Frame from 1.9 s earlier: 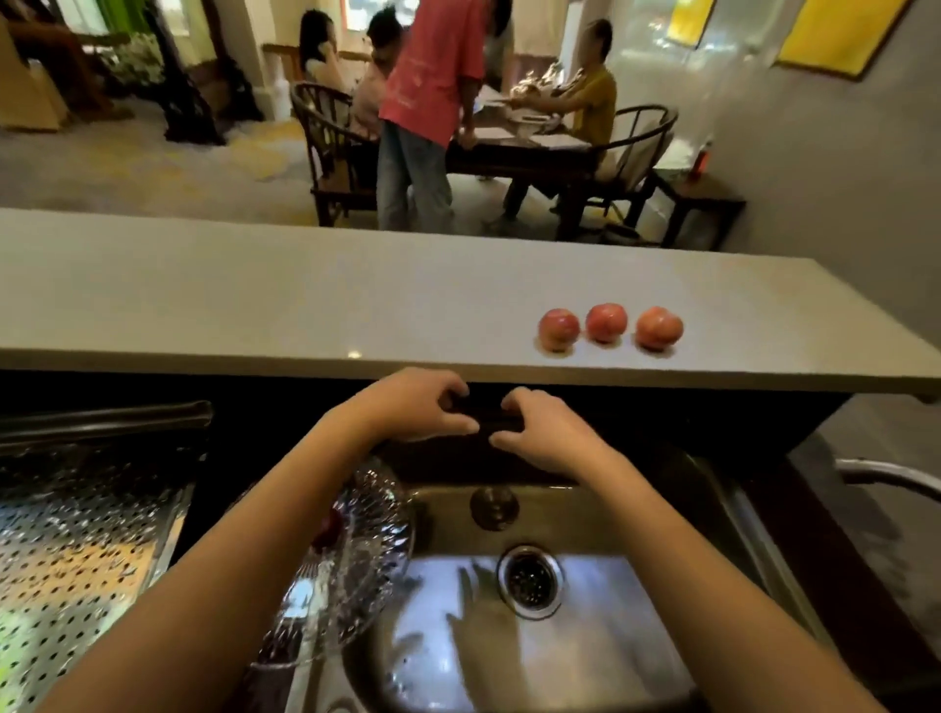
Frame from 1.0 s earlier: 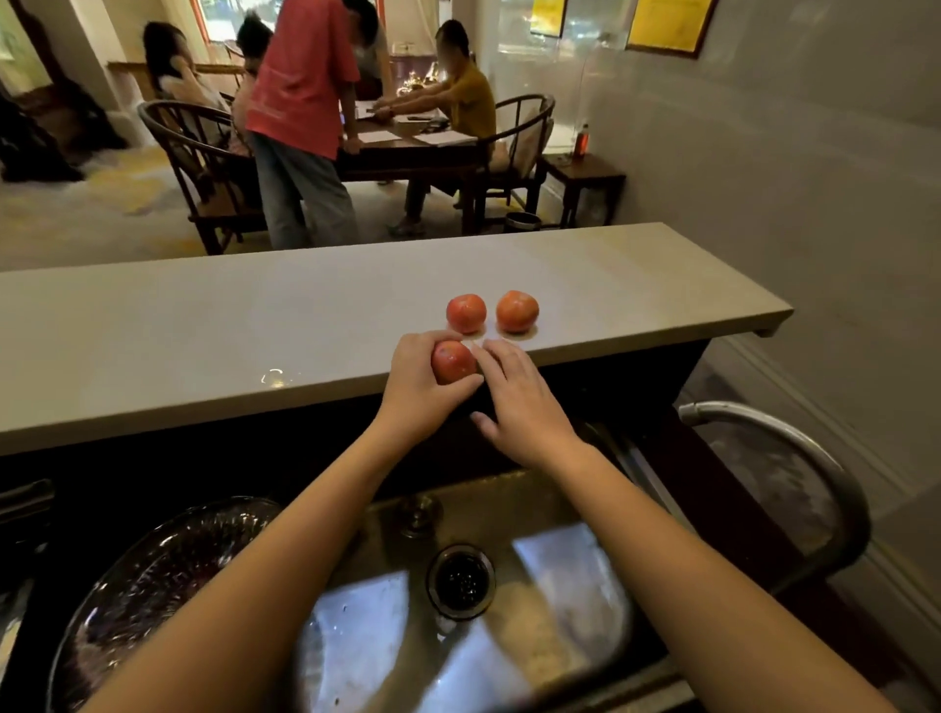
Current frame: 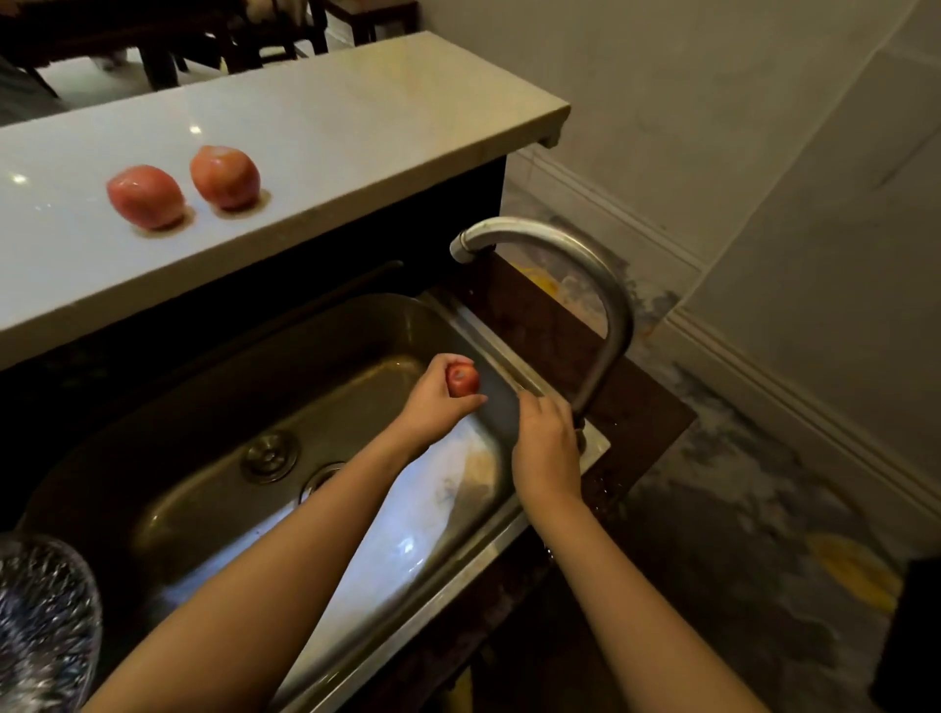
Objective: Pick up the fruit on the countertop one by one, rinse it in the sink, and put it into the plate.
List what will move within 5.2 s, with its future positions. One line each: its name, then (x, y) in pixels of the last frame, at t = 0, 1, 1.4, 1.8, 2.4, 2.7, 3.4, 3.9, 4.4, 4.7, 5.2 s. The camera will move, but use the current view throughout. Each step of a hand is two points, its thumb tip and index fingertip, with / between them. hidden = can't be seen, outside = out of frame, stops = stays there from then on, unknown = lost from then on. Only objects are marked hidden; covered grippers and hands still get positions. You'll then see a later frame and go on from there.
red-orange plum: (462, 379) (473, 327) (475, 324) (478, 320) (482, 314) (486, 315) (483, 317) (465, 337) (278, 424) (41, 578) outside
left hand: (485, 397)/(470, 361) (462, 307)/(480, 322) (463, 290)/(479, 294) (480, 292)/(496, 296) (472, 279)/(495, 303) (465, 276)/(496, 290) (485, 280)/(490, 303) (493, 344)/(470, 324) (312, 431)/(298, 400) (92, 575)/(72, 534) outside
right hand: (537, 419)/(524, 391) (474, 325)/(470, 317) (461, 287)/(451, 290) (486, 288)/(466, 298) (513, 406)/(511, 399) (537, 402)/(522, 396) (541, 406)/(522, 393) (534, 413)/(521, 406) (304, 442)/(292, 395) (84, 592)/(78, 540) outside

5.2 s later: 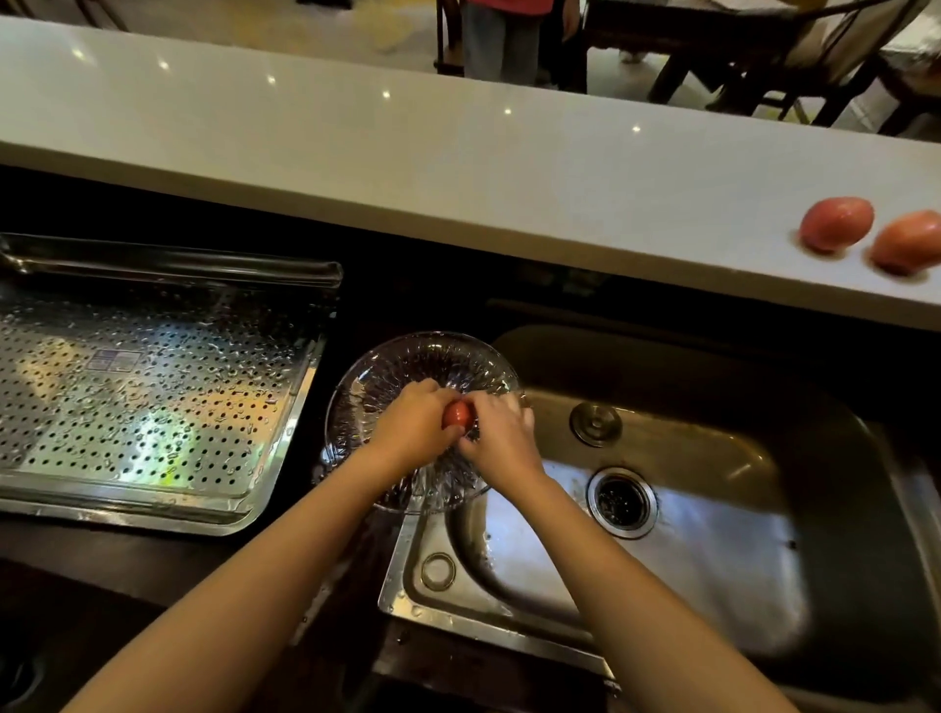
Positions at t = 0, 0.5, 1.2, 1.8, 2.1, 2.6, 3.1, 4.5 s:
red-orange plum: (835, 223) (835, 223) (835, 223) (829, 228) (895, 313) outside outside hidden
left hand: (462, 427)/(460, 391) (472, 409)/(469, 381) (864, 229)/(817, 172) (848, 246)/(829, 195) (936, 349)/(923, 290) outside outside outside
right hand: (457, 429)/(462, 399) (483, 421)/(492, 376) (878, 281)/(935, 246) (827, 346)/outside (875, 378)/outside outside outside outside

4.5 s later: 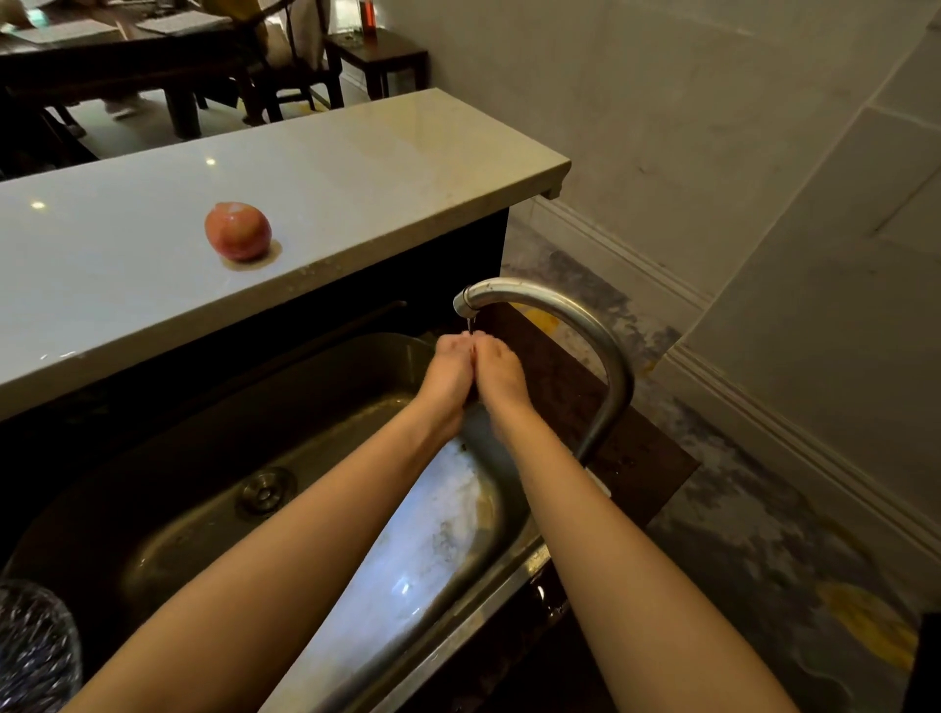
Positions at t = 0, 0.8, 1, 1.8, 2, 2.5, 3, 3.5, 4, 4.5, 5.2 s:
red-orange plum: hidden hidden hidden (480, 372) (481, 372) (475, 377) (256, 460) outside outside hidden hidden
left hand: (472, 335)/(491, 346) (476, 340)/(497, 348) (452, 330)/(487, 354) (474, 326)/(491, 361) (511, 353)/(497, 370) (502, 379)/(490, 367) (291, 471)/(284, 431) outside outside outside (272, 243)/(229, 196)
right hand: (475, 337)/(461, 346) (486, 334)/(456, 342) (463, 345)/(450, 360) (498, 388)/(502, 388) (525, 448)/(526, 436) (541, 456)/(528, 455) (331, 448)/(345, 430) outside (18, 473)/outside outside (303, 330)/(308, 240)

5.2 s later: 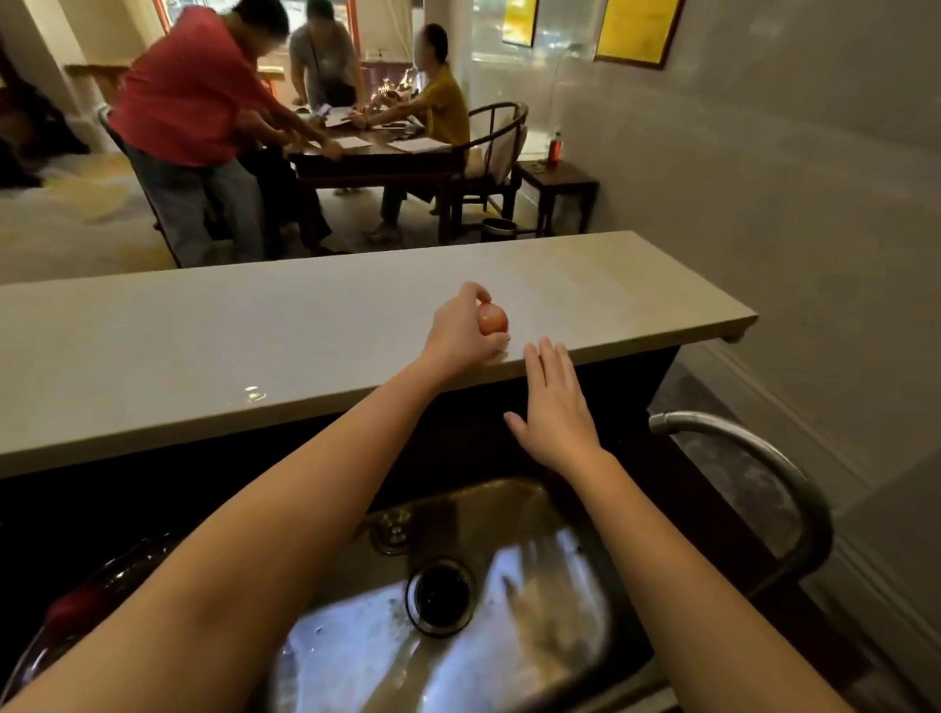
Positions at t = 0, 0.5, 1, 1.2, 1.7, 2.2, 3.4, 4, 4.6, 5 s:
red-orange plum: (491, 319) (576, 436) (623, 459) (625, 461) (636, 480) hidden (634, 480) (654, 483) (633, 499) (528, 498)
left hand: (510, 336)/(488, 297) (601, 456)/(587, 423) (650, 482)/(640, 450) (653, 484)/(641, 450) (656, 476)/(652, 466) (636, 445)/(654, 457) (649, 452)/(646, 464) (645, 440)/(672, 467) (662, 484)/(649, 485) (549, 501)/(529, 499)
right hand: (507, 405)/(532, 339) (665, 524)/(660, 520) (680, 577)/(666, 562) (680, 575)/(663, 567) (678, 564)/(670, 563) (632, 448)/(617, 436) (675, 571)/(672, 558) (688, 586)/(669, 568) (682, 591)/(677, 584) (522, 523)/(521, 484)

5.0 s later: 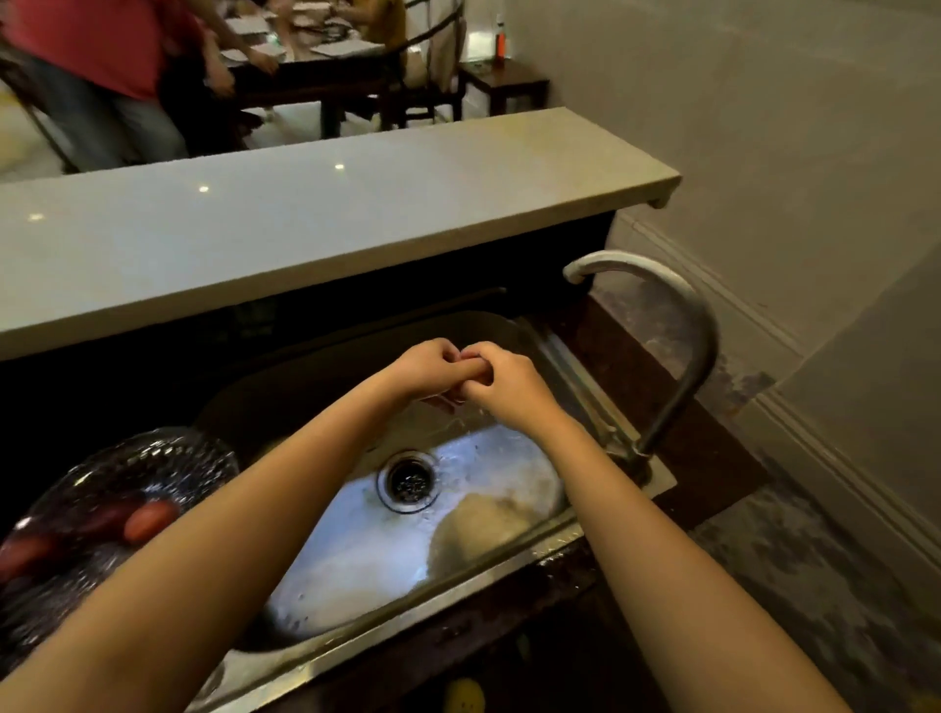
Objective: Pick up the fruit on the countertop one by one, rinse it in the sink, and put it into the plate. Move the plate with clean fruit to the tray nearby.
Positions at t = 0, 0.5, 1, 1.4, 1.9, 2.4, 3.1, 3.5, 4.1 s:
red-orange plum: (150, 523) (150, 523) (150, 523) (150, 523) (177, 519) (209, 495) (349, 460) (223, 454) outside
red-orange plum: (26, 556) (26, 556) (26, 556) (26, 556) (36, 539) (123, 484) (134, 471) (142, 463) outside
red-orange plum: (468, 365) (181, 459) (94, 569) (79, 569) (56, 575) hidden hidden hidden hidden
dark red plum: (106, 522) (106, 522) (106, 522) (106, 522) (117, 516) (164, 481) (315, 455) (170, 449) outside
clear cut-glass plate: (106, 532) (106, 532) (106, 532) (106, 532) (121, 540) (166, 514) (327, 481) (185, 485) outside
left hand: (486, 362)/(470, 365) (189, 444)/(177, 446) (122, 571)/(80, 543) (84, 574)/(31, 554) (90, 534)/(4, 523) (221, 479)/(181, 458) (352, 440)/(345, 436) (228, 433)/(206, 420) outside
right hand: (461, 384)/(460, 353) (169, 490)/(163, 446) (181, 513)/(181, 470) (227, 484)/(212, 457) (225, 457)/(224, 460) (272, 431)/(260, 437) (386, 380)/(392, 379) (290, 371)/(290, 375) outside

